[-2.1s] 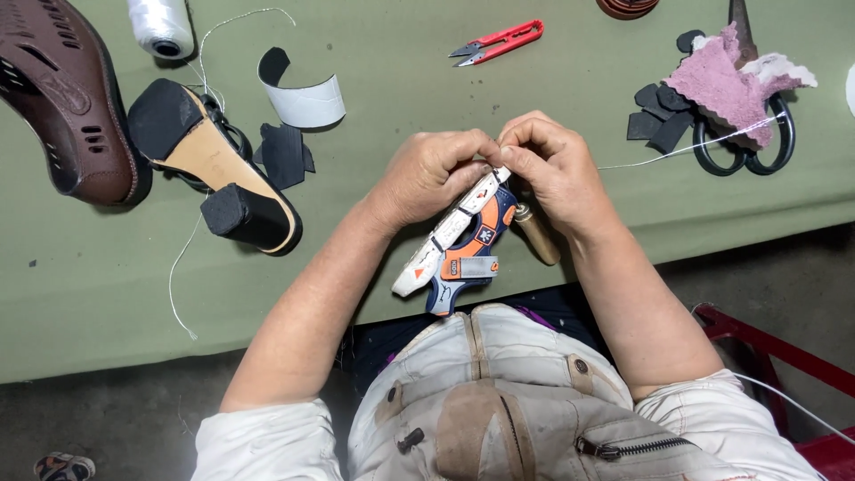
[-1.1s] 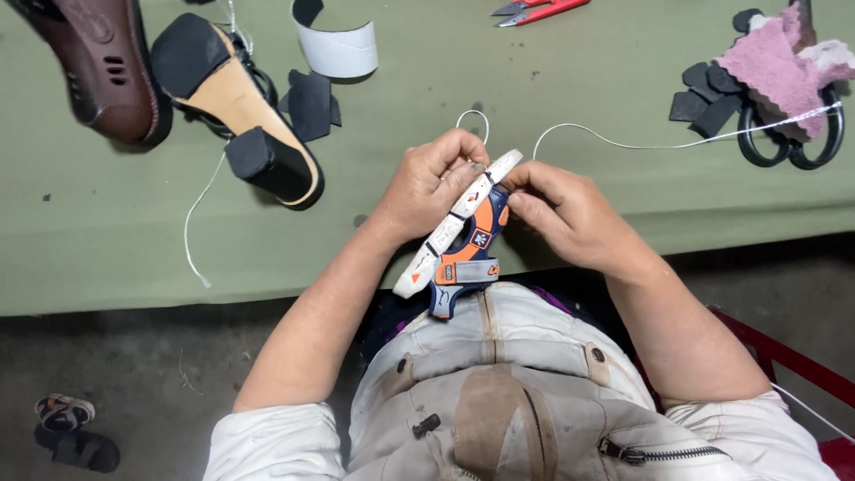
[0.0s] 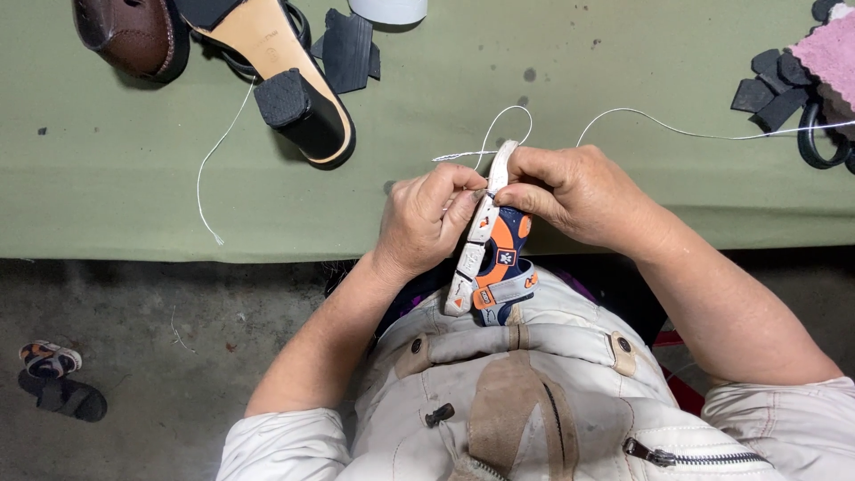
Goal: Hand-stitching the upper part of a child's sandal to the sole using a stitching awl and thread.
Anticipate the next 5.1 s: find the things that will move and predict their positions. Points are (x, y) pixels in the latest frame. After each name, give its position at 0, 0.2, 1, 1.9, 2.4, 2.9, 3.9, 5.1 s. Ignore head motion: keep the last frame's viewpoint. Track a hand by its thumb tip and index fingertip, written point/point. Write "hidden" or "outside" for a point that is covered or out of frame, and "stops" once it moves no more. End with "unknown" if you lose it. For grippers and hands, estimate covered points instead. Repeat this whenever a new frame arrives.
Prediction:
child's navy and orange sandal: (494, 242) (494, 240) (481, 242) (471, 245) (481, 226) (489, 222) (487, 230) (499, 234)
wooden-handled stitching awl: hidden hidden hidden hidden (541, 175) (595, 58) (664, 18) (664, 18)
white stitching thread: (486, 191) (485, 193) (466, 198) (490, 192) (500, 174) (512, 172) (512, 190) (520, 181)
left hand: (473, 188)/(478, 186) (470, 189)/(477, 188) (482, 226)/(461, 169) (462, 206)/(458, 180) (469, 183)/(462, 157) (466, 183)/(467, 155) (476, 191)/(467, 165) (491, 196)/(483, 176)
right hand: (501, 195)/(516, 196) (506, 199)/(513, 197) (488, 202)/(481, 216) (514, 213)/(521, 198) (538, 180)/(548, 173) (574, 104)/(589, 74) (517, 186)/(526, 198) (528, 175)/(535, 191)

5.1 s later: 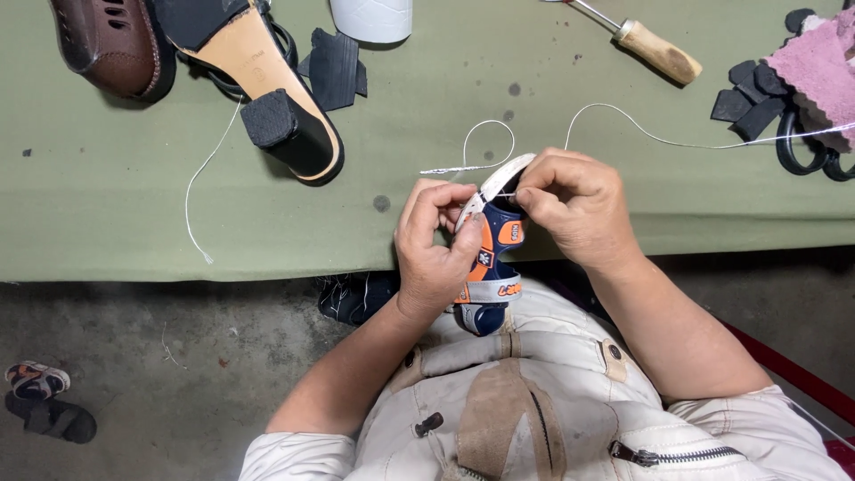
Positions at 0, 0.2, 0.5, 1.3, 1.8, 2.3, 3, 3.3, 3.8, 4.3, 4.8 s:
child's navy and orange sandal: (488, 249) (486, 248) (485, 246) (479, 247) (478, 245) (471, 247) (471, 255) (475, 257) (472, 252) stops
white stitching thread: (508, 195) (507, 197) (513, 199) (493, 183) (488, 179) (473, 178) (471, 208) (477, 204) (474, 202) (461, 196) (458, 187)
left hand: (479, 212)/(471, 192) (473, 209)/(468, 191) (466, 204)/(458, 186) (487, 186)/(490, 179) (478, 174)/(477, 179) (475, 176)/(472, 183) (474, 212)/(456, 209) (476, 198)/(466, 197) (444, 198)/(444, 204) (390, 182)/(390, 191) (373, 189)/(337, 217)
right hand: (515, 190)/(523, 206) (514, 192)/(522, 208) (540, 166)/(530, 161) (502, 175)/(504, 182) (483, 201)/(494, 180) (465, 184)/(473, 187) (477, 205)/(481, 206) (484, 214)/(490, 211) (490, 213)/(492, 207) (488, 206)/(489, 204) (490, 187)/(510, 148)

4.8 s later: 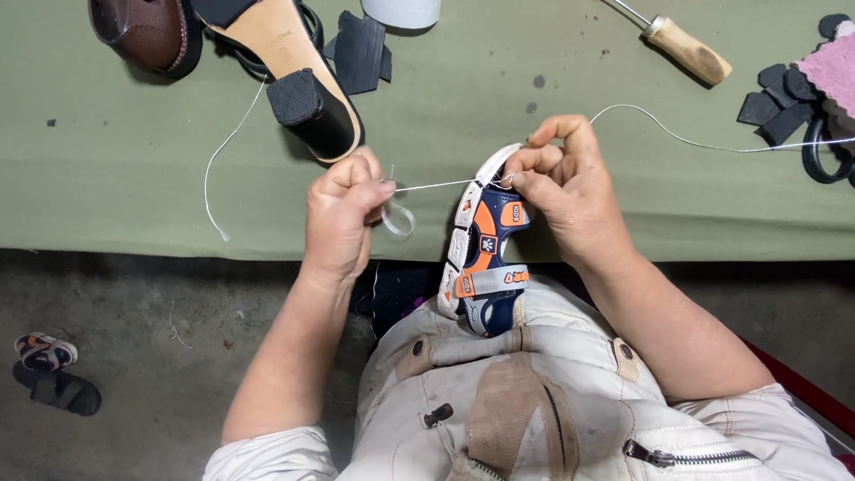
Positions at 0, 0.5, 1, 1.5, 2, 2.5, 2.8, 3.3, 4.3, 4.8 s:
child's navy and orange sandal: (485, 243) (488, 254) (481, 253) (474, 253) (481, 258) (488, 208) (491, 160) stops
white stitching thread: (478, 180) (485, 195) (477, 193) (496, 192) (508, 205) (525, 165) (555, 84) (536, 86) (603, 106) (615, 99)
left hand: (394, 178)/(358, 205) (433, 200)/(395, 211) (368, 186)/(362, 200) (463, 190)/(475, 176) (485, 196)/(462, 205) (516, 197)/(494, 155) (519, 129)/(496, 98) (505, 115)/(483, 89) (505, 112)/(478, 98) (519, 122)/(487, 96)
right hand: (511, 182)/(534, 144) (527, 204)/(522, 157) (523, 209)/(514, 166) (541, 206)/(526, 160) (519, 220)/(508, 183) (541, 164)/(559, 133) (572, 93)/(597, 83) (565, 97)/(541, 83) (737, 193)/(719, 204) (832, 123)/outside

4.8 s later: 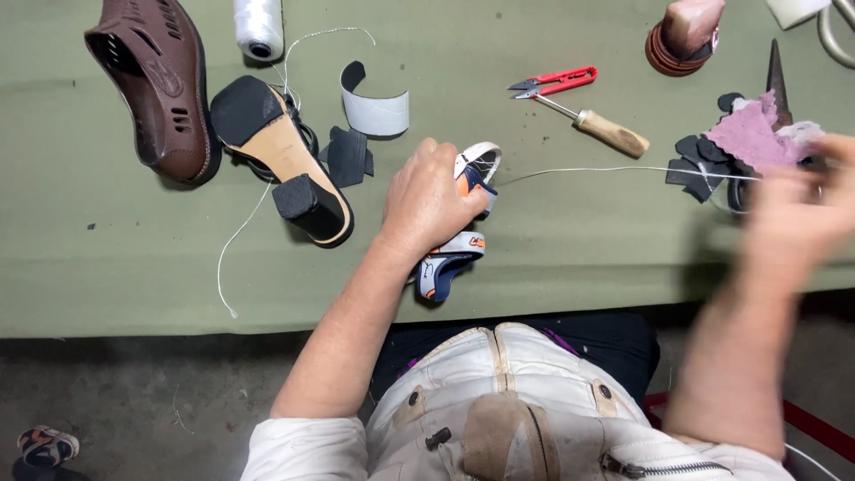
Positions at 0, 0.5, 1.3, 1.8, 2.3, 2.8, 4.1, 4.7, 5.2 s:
child's navy and orange sandal: (457, 224) (458, 229) (464, 231) (464, 231) (479, 224) (477, 216) (489, 236) (466, 228) (460, 248)
white stitching thread: (561, 170) (496, 175) (497, 170) (500, 171) (508, 185) (498, 210) (530, 232) (488, 185) (486, 205)
left hand: (478, 196)/(451, 177) (479, 177)/(451, 176) (366, 160)/(346, 197) (352, 172)/(338, 215) (517, 270)/(453, 197) (475, 251)/(461, 199) (486, 273)/(478, 230) (487, 248)/(439, 142) (458, 160)/(456, 132)
right hand: (735, 178)/(749, 145) (506, 185)/(508, 181) (528, 179)/(528, 175) (533, 177)/(530, 171) (520, 192)/(508, 198) (519, 240)/(503, 221) (492, 172)/(485, 164) (493, 205)/(487, 204) (484, 224)/(482, 220)

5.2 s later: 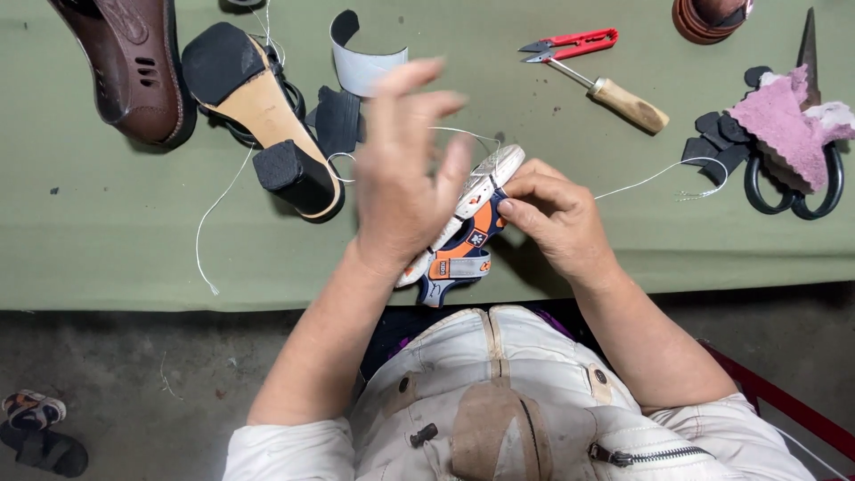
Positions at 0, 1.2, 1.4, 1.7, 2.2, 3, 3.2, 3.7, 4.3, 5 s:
child's navy and orange sandal: (465, 230) (466, 233) (474, 223) (473, 212) (452, 207) (459, 209) (460, 211) (463, 213) (467, 223) (466, 227)
wooden-handled stitching awl: (612, 96) (612, 96) (612, 96) (612, 96) (612, 96) (583, 218) (537, 228) (517, 210) (515, 211) (503, 232)
white stitching thread: (496, 184) (502, 180) (504, 178) (502, 172) (484, 171) (494, 194) stops
left hand: (470, 133)/(469, 100) (463, 191)/(435, 196) (508, 251)/(450, 175) (478, 234)/(452, 172) (474, 181)/(435, 157) (456, 177)/(439, 171) (454, 178)/(439, 173) (450, 181)/(436, 166) (457, 192)/(440, 175) (470, 204)/(446, 187)
right hand: (492, 205)/(490, 201) (502, 188)/(507, 186) (510, 182)/(514, 183) (508, 184)/(513, 173) (505, 174)/(505, 166) (599, 224)/(582, 190) (567, 245)/(539, 214) (549, 240)/(522, 204) (570, 240)/(521, 210) (519, 255)/(502, 227)

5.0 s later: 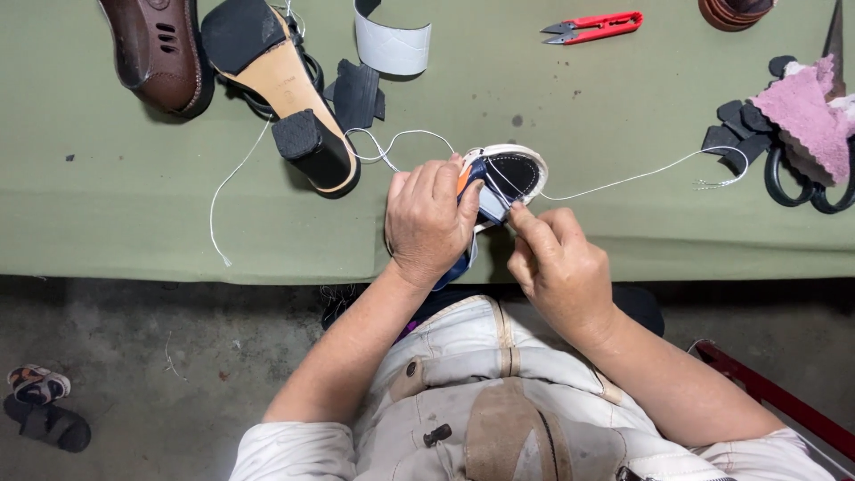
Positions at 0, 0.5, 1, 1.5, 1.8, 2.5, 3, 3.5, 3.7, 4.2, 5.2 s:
child's navy and orange sandal: (478, 207) (476, 205) (474, 204) (470, 200) (469, 203) (467, 197) (471, 195) (467, 196) (467, 223) (467, 228) (460, 227)
wooden-handled stitching awl: (514, 214) (522, 214) (504, 204) (511, 206) (500, 198) (508, 208) (513, 211) (514, 213) (520, 215) (528, 215) (522, 218)
white stitching thread: (517, 187) (517, 187) (517, 187) (517, 187) (517, 187) (517, 187) (517, 187) (517, 187) (517, 187) (487, 161) (486, 163)
left hand: (483, 183)/(460, 166) (482, 180)/(459, 167) (480, 177)/(458, 170) (475, 174)/(453, 172) (474, 175)/(452, 173) (471, 176)/(451, 172) (473, 177)/(447, 154) (474, 188)/(447, 149) (433, 147)/(450, 105) (454, 147)/(459, 154) (466, 155)/(467, 154)
right hand: (530, 239)/(514, 209) (526, 225)/(522, 195) (517, 229)/(502, 199) (519, 213)/(513, 188) (511, 221)/(496, 193) (516, 214)/(508, 186) (506, 223)/(523, 206) (525, 217)/(525, 203) (525, 228)/(537, 211) (518, 227)/(536, 214) (519, 231)/(526, 210)

